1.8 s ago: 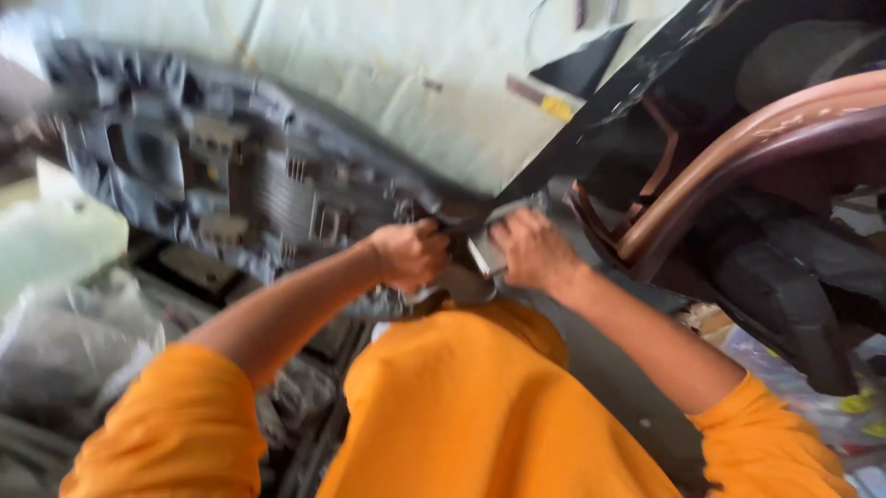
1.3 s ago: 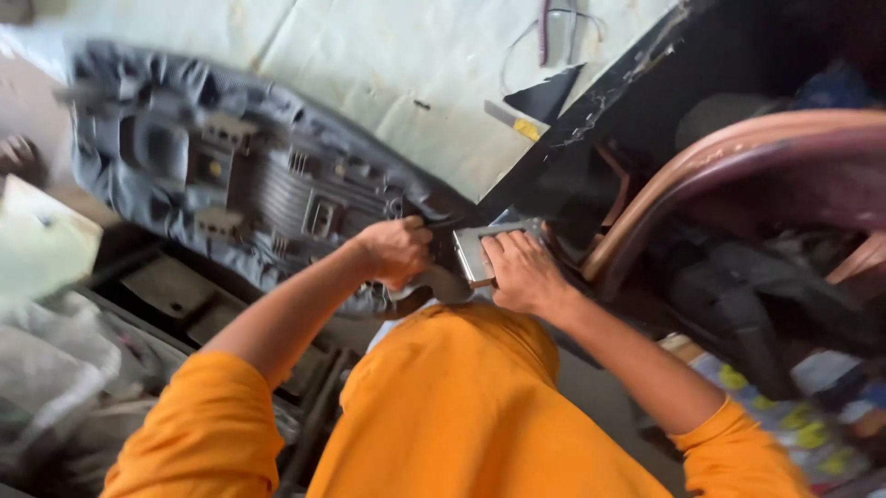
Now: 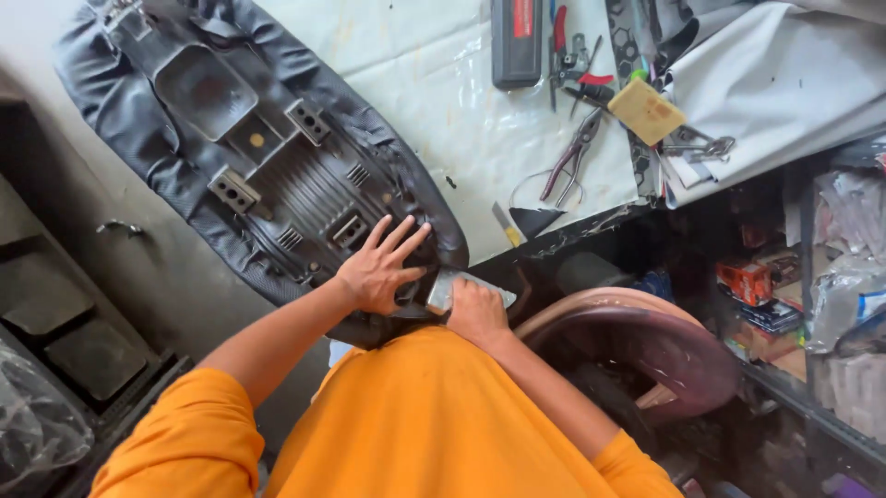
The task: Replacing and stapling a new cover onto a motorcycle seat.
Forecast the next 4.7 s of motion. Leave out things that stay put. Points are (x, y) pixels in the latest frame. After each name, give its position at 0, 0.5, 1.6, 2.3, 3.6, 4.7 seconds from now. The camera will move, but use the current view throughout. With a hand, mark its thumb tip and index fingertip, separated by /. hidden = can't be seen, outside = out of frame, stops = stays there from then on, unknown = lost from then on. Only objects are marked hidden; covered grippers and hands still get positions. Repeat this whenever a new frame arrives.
black motorcycle seat with cover: (270, 159) (270, 158) (289, 176) (350, 202) (326, 190) (285, 173)
metal staple gun: (464, 290) (446, 291) (579, 212) (634, 181) stops
left hand: (402, 303)/(423, 269) (395, 311)/(412, 283) (410, 324)/(395, 291) (421, 342)/(418, 342) (441, 335)/(442, 314) (411, 298)/(411, 285)
right hand: (451, 300)/(459, 290) (447, 301)/(450, 295) (563, 232)/(586, 223) (506, 255)/(512, 252) (436, 293)/(436, 306) (423, 287)/(420, 301)

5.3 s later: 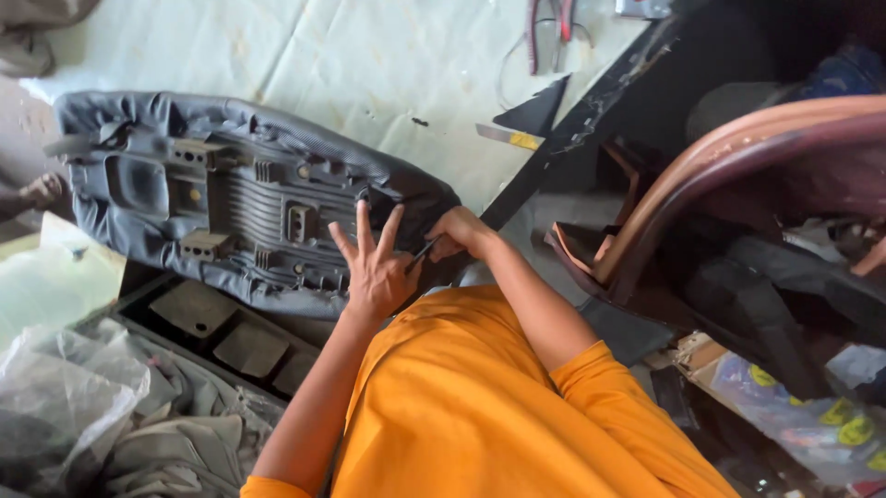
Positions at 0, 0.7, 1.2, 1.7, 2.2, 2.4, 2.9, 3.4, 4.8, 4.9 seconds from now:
black motorcycle seat with cover: (249, 201) (250, 192) (263, 191) (270, 183) (278, 187) (265, 172) (265, 160) (261, 173) (272, 173) (263, 172)
metal staple gun: (642, 7) (642, 7) (642, 7) (642, 7) outside outside (479, 215) (469, 232) (465, 249) (463, 246)
left hand: (419, 264)/(407, 263) (409, 264)/(417, 248) (399, 262)/(416, 243) (402, 253)/(419, 231) (429, 249)/(442, 226) (423, 244)/(436, 222) (429, 233)/(440, 211) (424, 232)/(434, 212) (422, 235)/(418, 189) (420, 232)/(417, 187)
right hand: (429, 231)/(432, 244) (433, 222)/(447, 225) (470, 209)/(465, 220) (523, 95)/(535, 98) outside (638, 38)/(637, 5) (483, 222)/(475, 206) (483, 250)/(471, 227) (477, 254)/(463, 240) (476, 251)/(462, 240)

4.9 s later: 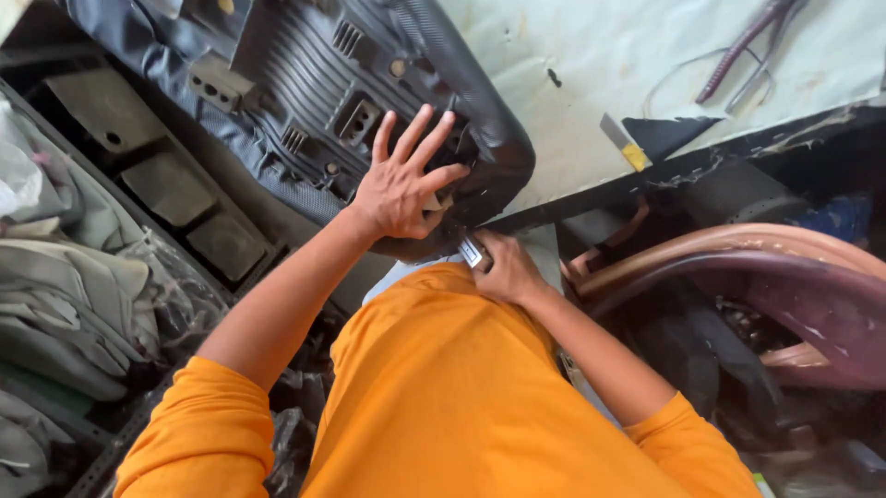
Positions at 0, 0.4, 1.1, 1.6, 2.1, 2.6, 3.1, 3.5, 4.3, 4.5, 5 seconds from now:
black motorcycle seat with cover: (298, 62) (304, 59) (304, 72) (298, 83) (314, 69) (350, 58) (369, 72) (354, 91) (350, 98) stops
metal staple gun: (471, 250) (470, 271) (459, 262) (491, 289) (782, 108) (837, 107) stops
cutter blade with yellow grip: (624, 142) (624, 142) (624, 142) (624, 142) (624, 142) (647, 157) (510, 268) (432, 281) (426, 287) (427, 292) (426, 305)
left hand: (440, 221)/(464, 175) (430, 223)/(462, 175) (434, 225)/(458, 180) (435, 233)/(459, 165) (446, 219)/(401, 177) (470, 221)/(434, 224) (474, 217)/(454, 217) (467, 229)/(448, 225) (466, 241)/(434, 259) (483, 245)/(469, 251) (493, 228)/(472, 230)
right hand: (480, 261)/(471, 243) (478, 278)/(473, 241) (471, 270)/(466, 256) (498, 302)/(506, 279) (714, 126)/(754, 100) (660, 149)/(665, 141) (564, 208)/(558, 203) (491, 227)/(475, 221) (503, 226)/(466, 234) (508, 229)/(471, 234) (508, 231)/(471, 242)

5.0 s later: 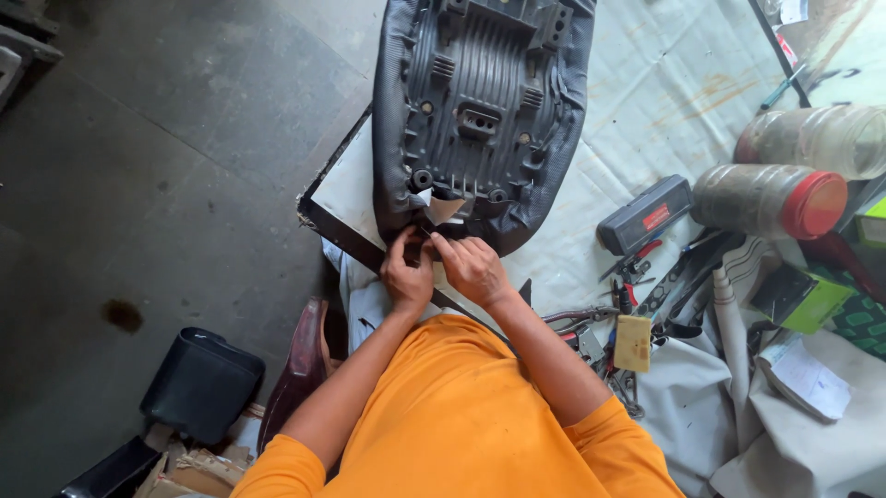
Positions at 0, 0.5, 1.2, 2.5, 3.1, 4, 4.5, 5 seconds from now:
black motorcycle seat with cover: (485, 83) (486, 83) (500, 42) (508, 53) (515, 54) (535, 89) (536, 82) (532, 67)
cutter blade with yellow grip: (425, 231) hidden hidden hidden hidden (457, 281) (454, 243) (509, 236)
left hand: (428, 240)/(411, 226) (419, 231)/(416, 227) (434, 237)/(417, 218) (427, 215)/(422, 211) (435, 219)/(427, 197) (453, 245)/(457, 214) (444, 237)/(471, 223) (470, 231)/(491, 214)
right hand: (446, 252)/(434, 232) (446, 249)/(429, 228) (442, 247)/(434, 224) (469, 250)/(456, 225) (481, 256)/(468, 224) (450, 289)/(445, 285) (443, 245)/(440, 243) (490, 241)/(505, 235)

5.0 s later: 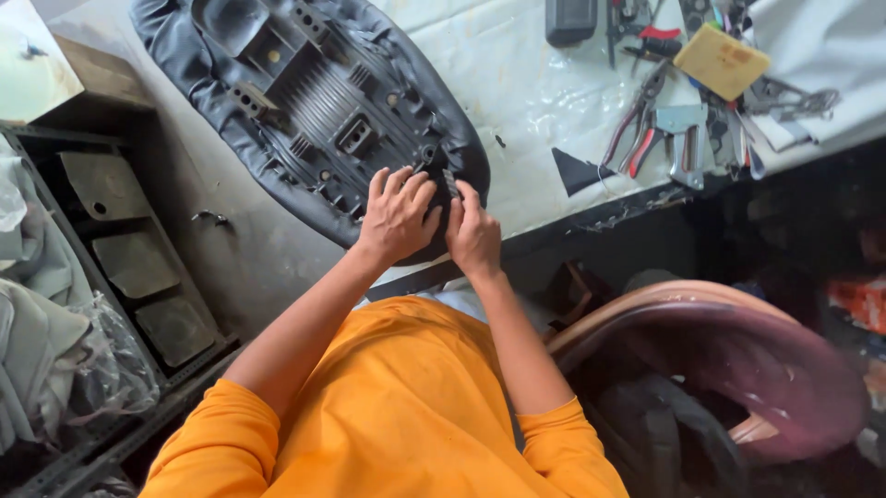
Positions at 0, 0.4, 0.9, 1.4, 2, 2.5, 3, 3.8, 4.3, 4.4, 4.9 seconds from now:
black motorcycle seat with cover: (316, 97) (318, 93) (314, 92) (317, 94) (320, 93) (316, 92) (312, 81) (318, 86) (327, 80) (328, 85) (319, 75)
cutter blade with yellow grip: (451, 185) (445, 177) (442, 181) (439, 200) (435, 222) (430, 172) (431, 170) (451, 218) (487, 213) (482, 209) (466, 194)
left hand: (438, 210)/(432, 185) (431, 180)/(415, 137) (431, 177)/(413, 138) (422, 175)/(411, 140) (419, 168)/(405, 134) (423, 172)/(412, 143) (424, 168)/(411, 139) (417, 163)/(408, 133) (434, 190)/(419, 176) (425, 190)/(419, 190) (430, 195)/(425, 168)
right hand: (454, 200)/(459, 182) (451, 194)/(447, 171) (451, 199)/(440, 172) (448, 209)/(444, 179) (435, 236)/(441, 217) (444, 194)/(440, 165) (443, 191)/(430, 162) (457, 231)/(458, 204) (490, 207)/(482, 209) (483, 203)/(475, 206) (469, 200)/(470, 199)

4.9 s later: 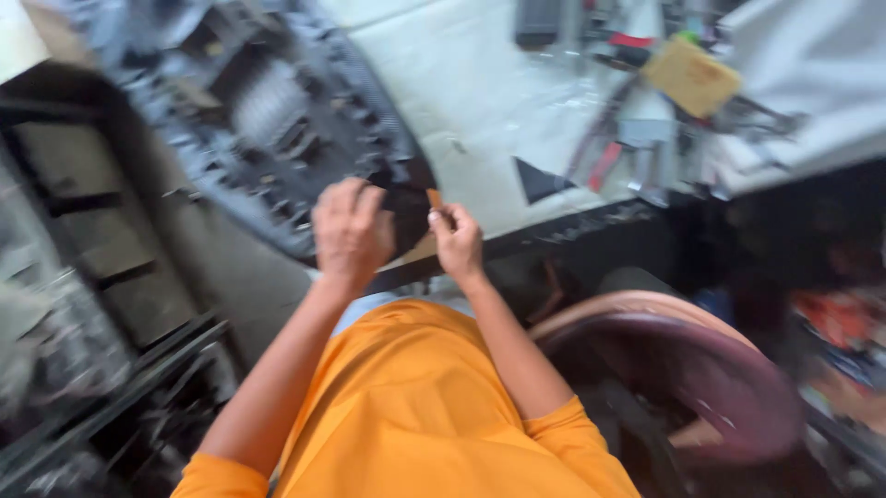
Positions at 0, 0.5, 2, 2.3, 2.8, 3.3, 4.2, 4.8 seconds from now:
black motorcycle seat with cover: (256, 97) (250, 105) (229, 164) (229, 155) (232, 152) (276, 110) (305, 97) (305, 97)
cutter blade with yellow grip: (435, 202) (505, 206) (499, 200) stops
left hand: (386, 217)/(379, 191) (350, 187)/(349, 185) (364, 167)/(363, 169) (364, 166)/(359, 171) (360, 177)/(360, 167) (357, 184)/(357, 186) (288, 298)/(281, 295) (134, 318)/(134, 308)
right hand: (435, 214)/(436, 211) (514, 185)/(529, 175) (666, 62)/(676, 55) (664, 76)/(670, 73) (505, 106)/(504, 99) (383, 185)/(375, 172) (390, 315)/(398, 308) (257, 232)/(274, 246)

